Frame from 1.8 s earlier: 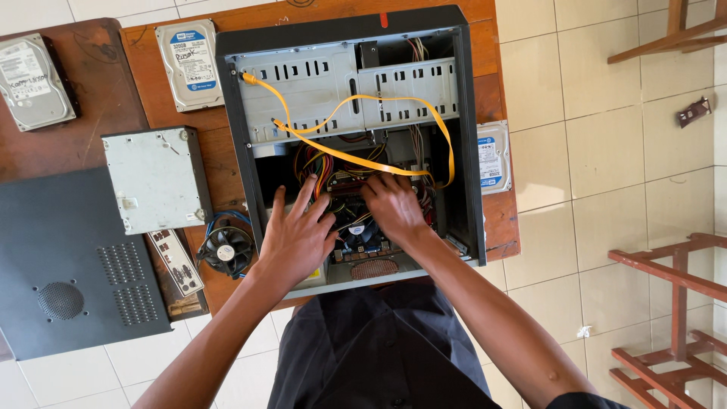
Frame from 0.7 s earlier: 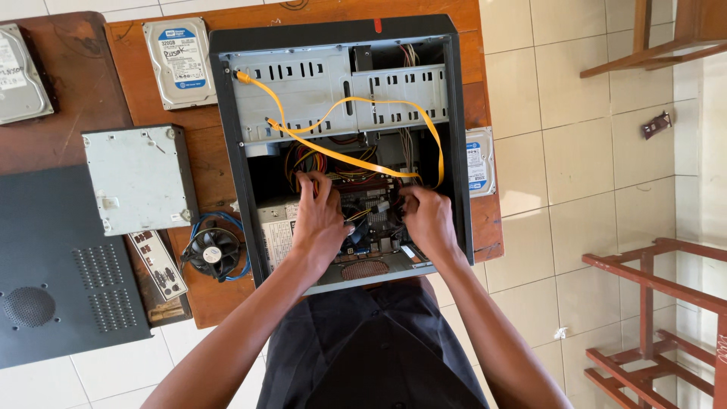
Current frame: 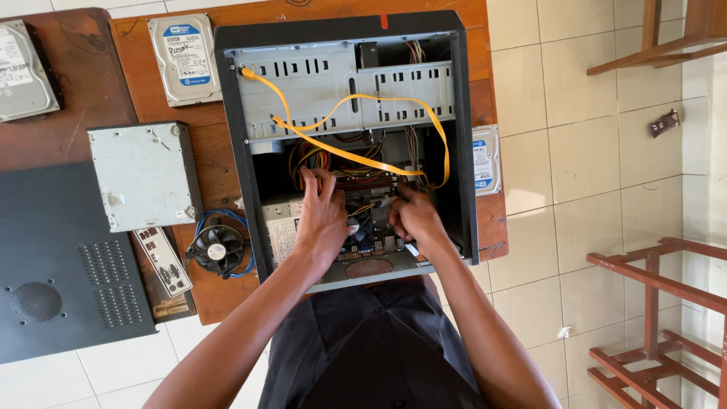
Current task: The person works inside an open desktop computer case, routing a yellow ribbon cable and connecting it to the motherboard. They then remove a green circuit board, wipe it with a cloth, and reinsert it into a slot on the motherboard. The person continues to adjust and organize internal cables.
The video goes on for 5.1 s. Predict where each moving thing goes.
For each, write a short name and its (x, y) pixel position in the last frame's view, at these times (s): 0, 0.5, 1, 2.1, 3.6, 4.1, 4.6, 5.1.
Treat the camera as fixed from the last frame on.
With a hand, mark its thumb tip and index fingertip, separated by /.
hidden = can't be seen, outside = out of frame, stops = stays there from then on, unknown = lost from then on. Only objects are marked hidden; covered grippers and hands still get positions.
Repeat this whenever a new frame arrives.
bundle of multicolored power wires: (320, 164) (322, 163) (322, 164) (319, 176) (318, 175) (317, 174) (317, 172) (309, 176)
left hand: (349, 231)/(327, 212) (339, 225)/(328, 217) (338, 226)/(332, 216) (327, 245)/(324, 219) (325, 241)/(325, 221) (324, 242)/(324, 222) (320, 241)/(322, 220) (316, 205)/(318, 191)
right hand: (394, 202)/(399, 189) (402, 202)/(398, 190) (405, 201)/(397, 190) (349, 201)/(340, 207) (339, 203)/(341, 199) (339, 199)/(338, 206) (456, 245)/(444, 231) (464, 244)/(451, 234)

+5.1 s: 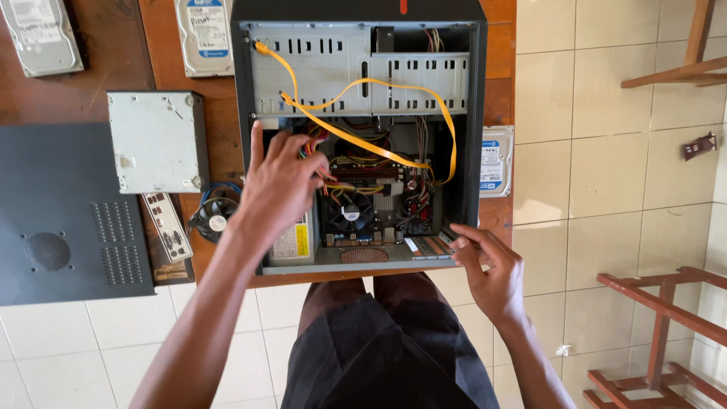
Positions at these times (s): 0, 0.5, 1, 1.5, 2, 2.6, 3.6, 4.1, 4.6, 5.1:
yellow SATA cable: (332, 130) (332, 130) (332, 130) (332, 130) (332, 130) (332, 130) (406, 203) (405, 156) (377, 122) (372, 137)
bundle of multicolored power wires: (318, 157) (325, 171) (337, 155) (341, 165) (353, 162) (359, 158) stops
left hand: (320, 184)/(323, 170) (315, 175)/(318, 170) (341, 212)/(360, 184) (362, 241)/(365, 224) (346, 276)/(357, 252) (230, 90)/(248, 69) (291, 195)/(306, 178) (266, 185)/(276, 158) outside (299, 26)/outside
right hand: (464, 239)/(452, 228) (363, 226)/(364, 200) (363, 211)/(356, 207) (367, 232)/(373, 236) (367, 225)/(367, 215) (389, 236)/(383, 238) (312, 218)/(305, 199) (287, 185)/(289, 178) (265, 137)/(263, 145) (272, 148)/(262, 141)

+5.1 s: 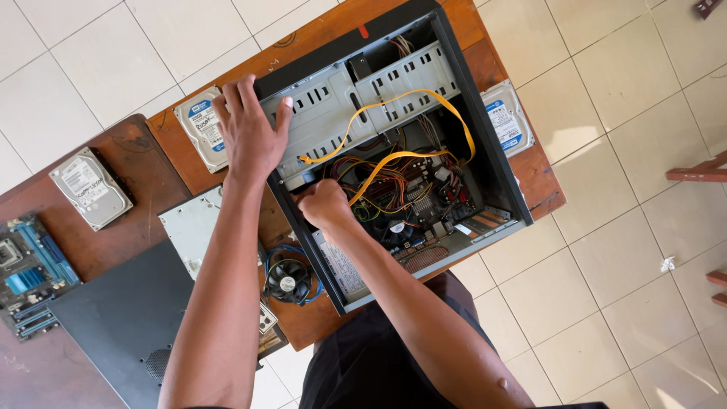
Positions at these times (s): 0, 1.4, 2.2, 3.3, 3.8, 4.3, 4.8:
yellow SATA cable: (386, 159) (389, 170) (390, 163) (392, 162) (425, 149) (450, 136) (424, 135)
left hand: (286, 99)/(253, 79) (288, 101)/(252, 83) (289, 99)/(255, 82) (287, 99)/(255, 83) (289, 100)/(257, 84) (282, 132)/(241, 98) (275, 163)/(245, 134)
right hand: (307, 207)/(297, 206) (298, 204)/(295, 212) (308, 205)/(308, 217) (304, 202)/(309, 217) (344, 198)/(338, 200) (414, 234)/(397, 230) (387, 225)/(378, 217)

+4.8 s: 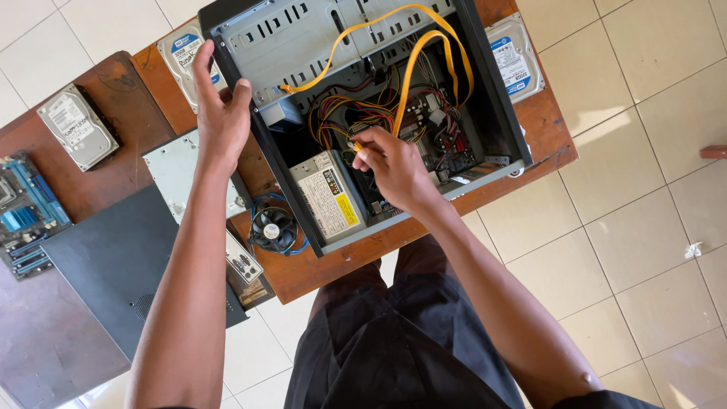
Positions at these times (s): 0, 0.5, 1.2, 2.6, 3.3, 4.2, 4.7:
yellow SATA cable: (413, 59) (370, 82) (381, 86) (368, 29) (366, 79) (360, 89) (361, 89)
left hand: (244, 80)/(211, 44) (332, 184)/(345, 165) (374, 207)/(373, 205) (196, 14)/(207, 3) (267, 25)/outside stops
right hand: (365, 153)/(356, 146) (384, 191)/(370, 175) (383, 212)/(383, 197) (295, 137)/(294, 141) (309, 138)/(326, 111) (289, 145)/(301, 138) (294, 141)/(303, 127)

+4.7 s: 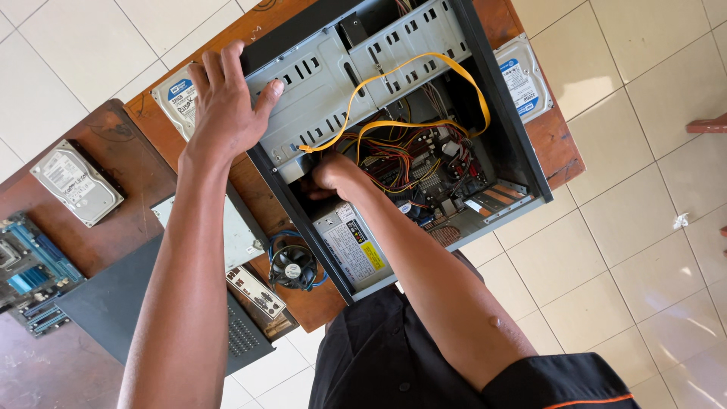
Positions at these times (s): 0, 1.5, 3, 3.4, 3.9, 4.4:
yellow SATA cable: (373, 125) (382, 129) (387, 150) (410, 136) (404, 157) (404, 157)
yellow SATA cable: (398, 68) (398, 68) (398, 68) (398, 68) (398, 68) (407, 80)
right hand: (308, 182)/(314, 163) (314, 187)/(305, 191) (311, 185)/(307, 179) (341, 180)/(342, 180) (335, 173)/(322, 163) (329, 176)/(317, 178)

